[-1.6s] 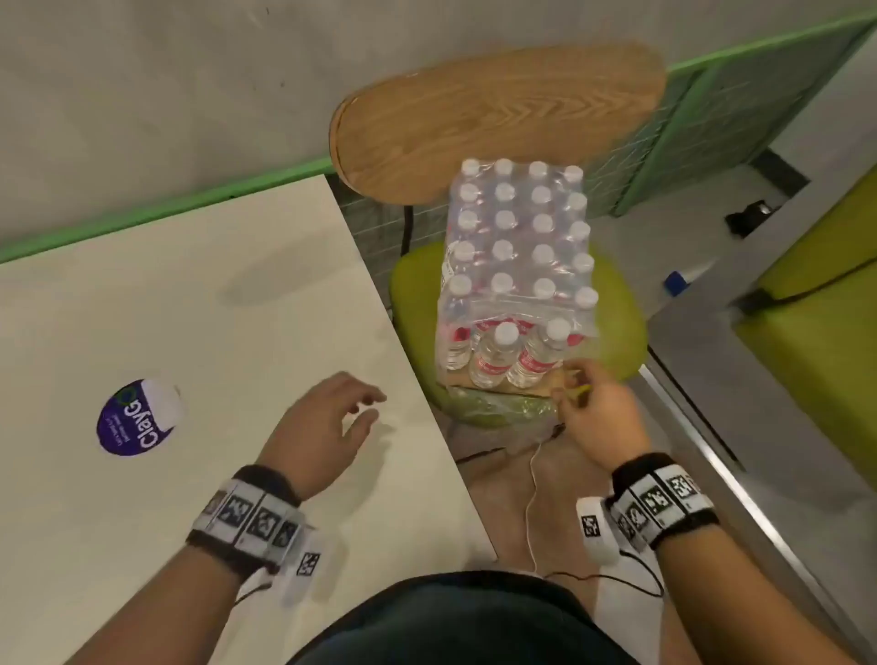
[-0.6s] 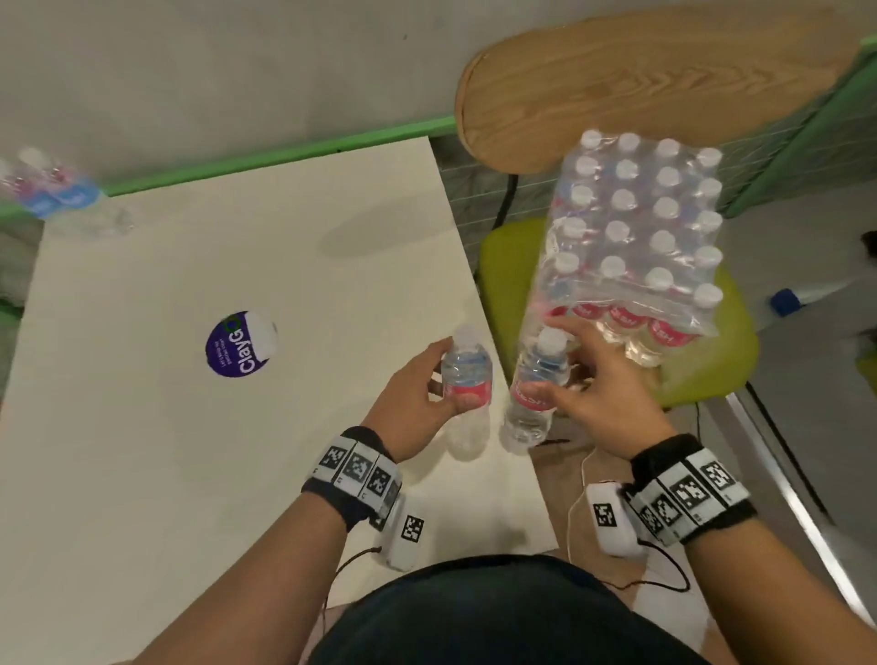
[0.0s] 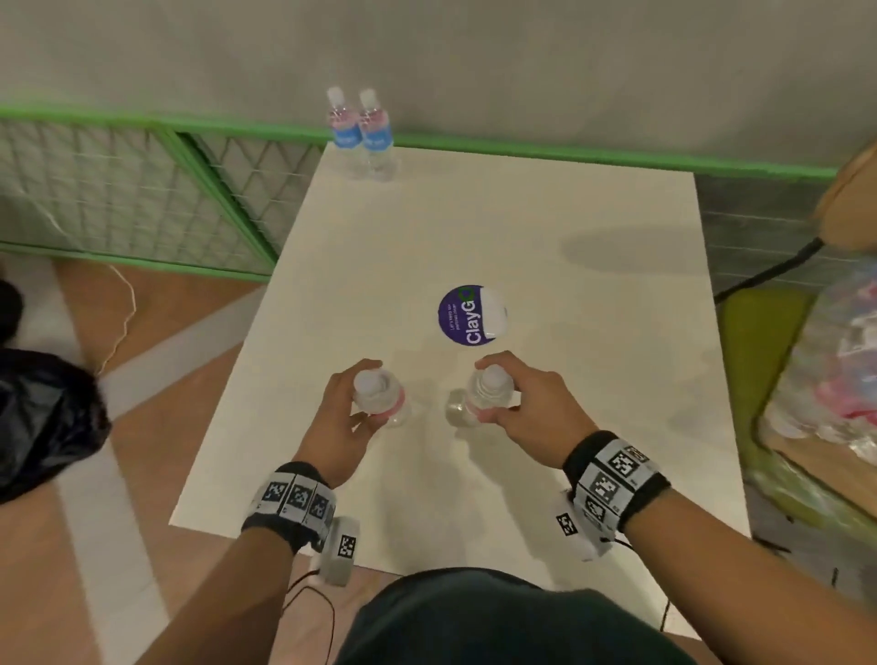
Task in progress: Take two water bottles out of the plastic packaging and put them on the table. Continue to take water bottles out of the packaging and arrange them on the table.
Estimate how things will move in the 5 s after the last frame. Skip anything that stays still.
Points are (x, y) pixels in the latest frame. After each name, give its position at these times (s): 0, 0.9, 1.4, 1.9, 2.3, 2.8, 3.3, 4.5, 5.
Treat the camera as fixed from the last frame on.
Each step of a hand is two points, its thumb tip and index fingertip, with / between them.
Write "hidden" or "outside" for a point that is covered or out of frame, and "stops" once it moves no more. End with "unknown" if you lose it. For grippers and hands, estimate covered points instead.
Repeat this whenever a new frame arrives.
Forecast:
pink-label water bottle: (380, 395) (384, 265) stops
pink-label water bottle: (484, 394) (420, 287) stops
pink-label water bottle: outside outside outside outside outside outside outside (431, 369) (392, 311)
pink-label water bottle: outside outside outside outside outside outside outside (556, 397) (453, 320)
left hand: (382, 415)/(377, 367) (386, 278)/(380, 242) (361, 294)/(350, 247) (571, 489)/(580, 490) (876, 505)/outside outside outside (443, 364)/(436, 336) (399, 312)/(391, 282)
right hand: (481, 414)/(481, 372) (408, 293)/(412, 265) (441, 320)/(446, 269) (698, 551)/(687, 531) outside outside outside (558, 398)/(571, 379) (450, 319)/(456, 304)

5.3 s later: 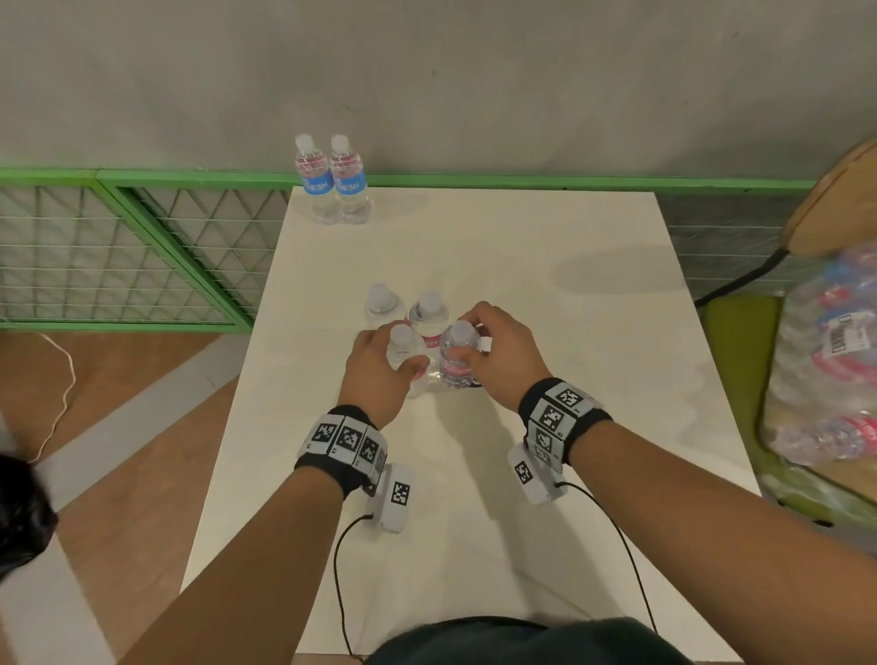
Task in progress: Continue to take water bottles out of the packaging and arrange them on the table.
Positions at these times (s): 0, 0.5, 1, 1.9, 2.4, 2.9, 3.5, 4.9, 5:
pink-label water bottle: (829, 439) (829, 439) (829, 439) (841, 441) (816, 458) (581, 431) (463, 383) (466, 306) (466, 306)
pink-label water bottle: outside outside outside outside outside (783, 476) (556, 368) (532, 329) (532, 329)
left hand: (420, 358)/(407, 323) (427, 356)/(403, 316) (479, 413)/(513, 395) (852, 449)/(835, 433) (839, 503)/(810, 457) (609, 455)/(564, 430) (472, 405)/(450, 365) (533, 473)/(539, 462) (580, 492)/(588, 490)
right hand: (463, 351)/(464, 337) (454, 350)/(460, 325) (662, 471)/(648, 465) outside outside (764, 467)/(758, 471) (553, 382)/(565, 353) (657, 479)/(653, 463) (726, 513)/(720, 496)

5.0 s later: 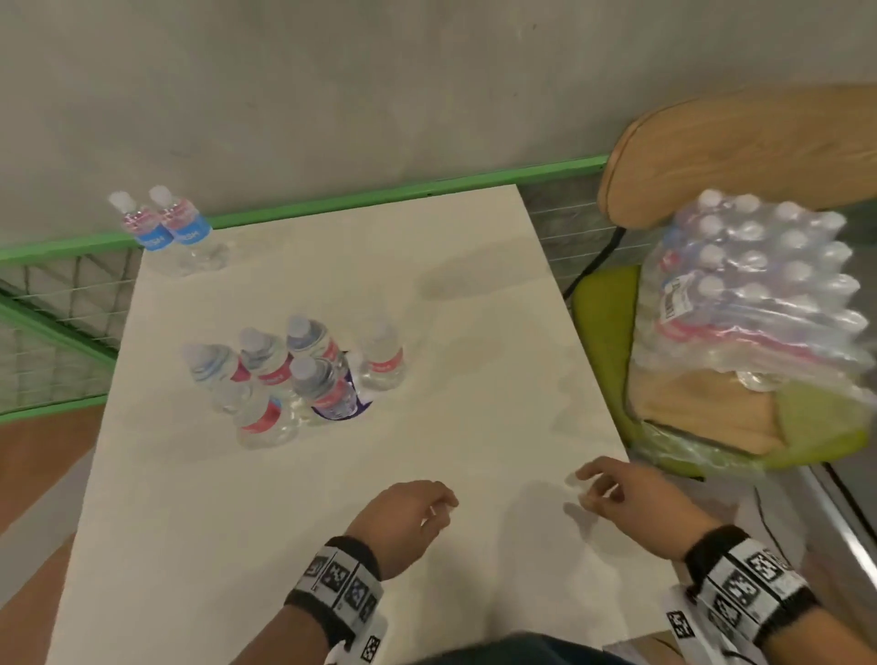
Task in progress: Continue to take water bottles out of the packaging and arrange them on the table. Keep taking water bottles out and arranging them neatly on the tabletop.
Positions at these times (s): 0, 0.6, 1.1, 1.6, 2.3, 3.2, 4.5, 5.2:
pink-label water bottle: hidden hidden (681, 315) (699, 411) (371, 470) (307, 410) (300, 414) (300, 414)
pink-label water bottle: hidden hidden (726, 322) (725, 391) (546, 436) (371, 384) (363, 391) (363, 391)
left hand: (446, 511)/(457, 506) (717, 408)/(693, 375) (688, 345)/(683, 357) (735, 411)/(714, 400) (398, 494)/(368, 447) (323, 428)/(283, 391) (597, 485)/(616, 477) (770, 366)/(749, 379)
right hand: (582, 502)/(577, 485) (747, 398)/(749, 381) (735, 332)/(716, 350) (736, 413)/(743, 405) (557, 433)/(556, 393) (357, 401)/(360, 360) (721, 465)/(714, 442) (779, 389)/(775, 396)

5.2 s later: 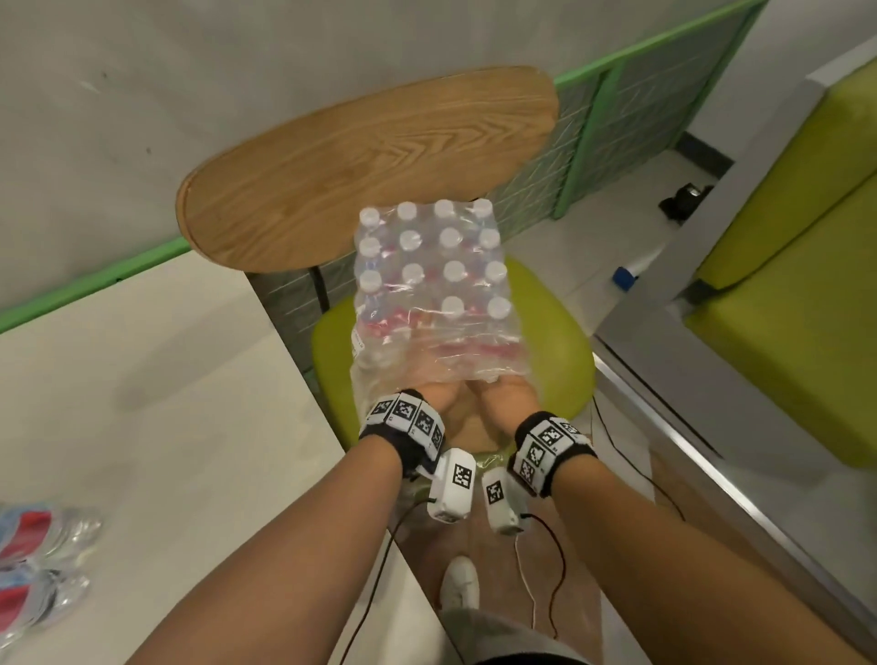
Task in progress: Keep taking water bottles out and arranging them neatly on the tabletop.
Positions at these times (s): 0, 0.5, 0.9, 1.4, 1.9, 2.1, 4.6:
pink-label water bottle: (454, 330) (392, 378) (359, 482) (129, 488) (58, 434) (39, 418) (31, 416)
pink-label water bottle: (497, 330) (467, 387) (460, 464) (218, 494) (119, 411) (93, 396) (89, 386)
pink-label water bottle: hidden hidden (359, 309) hidden hidden hidden (389, 395)
pink-label water bottle: hidden hidden (401, 303) hidden hidden hidden (459, 374)
left hand: (461, 369)/(458, 384) (447, 378)/(435, 379) (380, 474)/(374, 433) (156, 493)/(126, 467) (85, 451)/(38, 436) (70, 434)/(21, 412) (416, 409)/(421, 424)
right hand: (475, 389)/(484, 391) (477, 414)/(473, 405) (456, 439)/(448, 437) (216, 515)/(237, 466) (132, 421)/(123, 372) (112, 408)/(98, 364) (461, 402)/(463, 401)

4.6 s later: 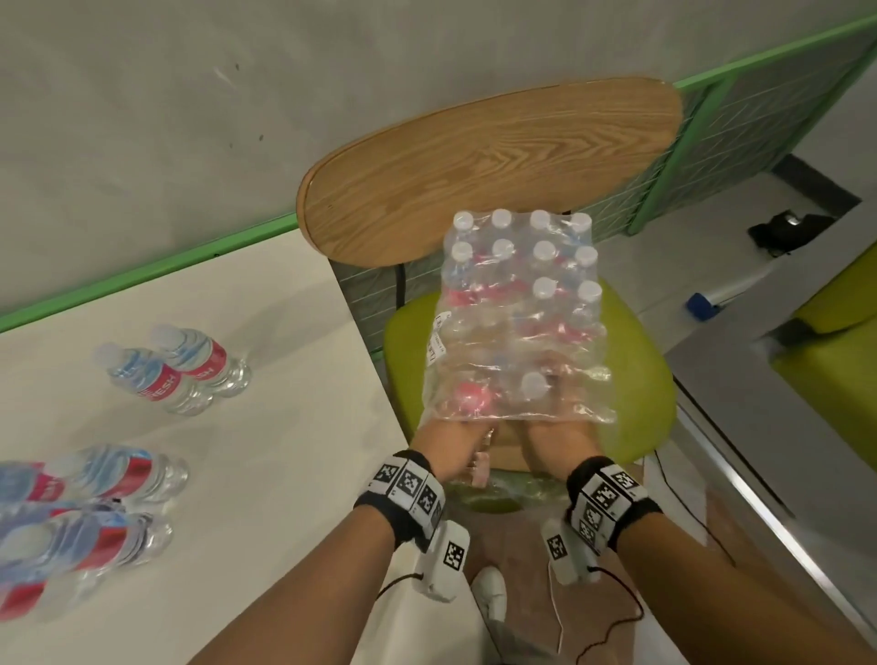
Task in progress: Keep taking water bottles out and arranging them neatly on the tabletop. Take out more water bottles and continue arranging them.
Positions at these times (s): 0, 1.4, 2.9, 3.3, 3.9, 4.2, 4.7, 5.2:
pink-label water bottle: (470, 404) (169, 418) (179, 403) stops
pink-label water bottle: (537, 391) (206, 395) (224, 380) stops
pink-label water bottle: (541, 310) (541, 310) (541, 310) (524, 335) (499, 369) (494, 470) (214, 616) (51, 609)
pink-label water bottle: (584, 314) (584, 314) (584, 314) (578, 314) (552, 392) (555, 464) (333, 562) (142, 540)
left hand: (491, 421)/(494, 437) (193, 438)/(156, 403) (466, 490)/(477, 483) unknown
right hand: (536, 420)/(535, 418) (206, 409)/(194, 367) (528, 444)/(525, 442) (549, 383)/(558, 386) (565, 430)/(560, 431) (554, 437)/(534, 440) (323, 557)/(326, 544) (135, 563)/(142, 507)

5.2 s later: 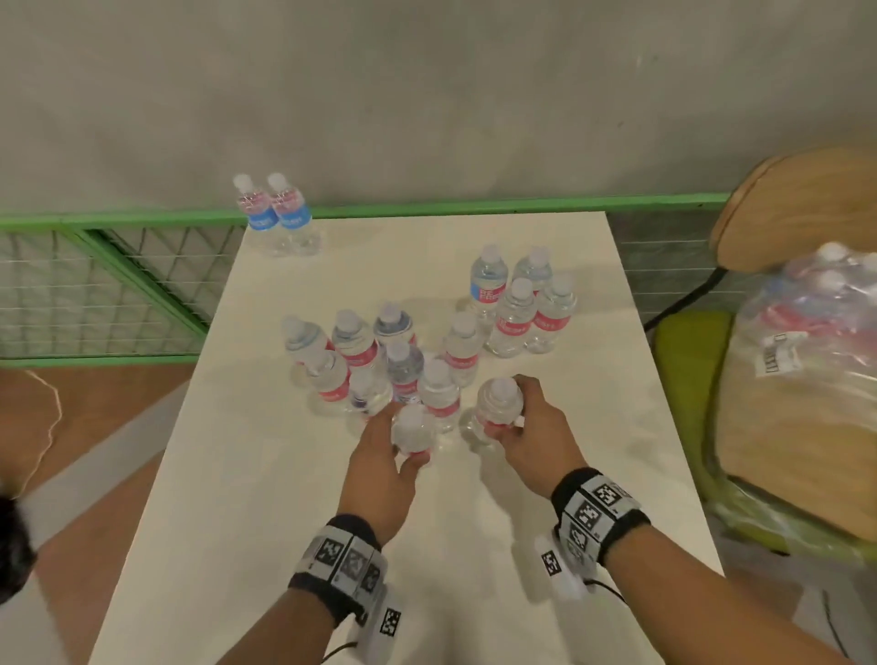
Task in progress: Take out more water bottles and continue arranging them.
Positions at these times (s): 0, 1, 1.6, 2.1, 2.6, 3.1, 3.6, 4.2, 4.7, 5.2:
pink-label water bottle: (414, 429) (434, 407) stops
pink-label water bottle: (495, 410) (495, 361) stops
pink-label water bottle: (849, 314) (849, 314) (849, 314) (848, 312) (819, 339) (789, 416) (742, 506) (395, 463) (398, 414) (395, 410)
pink-label water bottle: outside outside outside outside outside (861, 431) (849, 514) (519, 450) (480, 396) (480, 394)
left hand: (420, 454)/(403, 405) (445, 436)/(408, 391) (776, 542)/(770, 538) outside (814, 425)/(796, 391) (786, 446)/(779, 442) (762, 513)/(787, 481) (399, 457)/(399, 430) (398, 418)/(387, 386) (400, 416)/(388, 383)
right hand: (492, 424)/(505, 385) (496, 408)/(515, 363) (843, 496)/(835, 476) outside outside/(866, 400) outside/(871, 452) (873, 511)/outside (516, 457)/(519, 424) (481, 396)/(482, 359) (479, 394)/(481, 354)

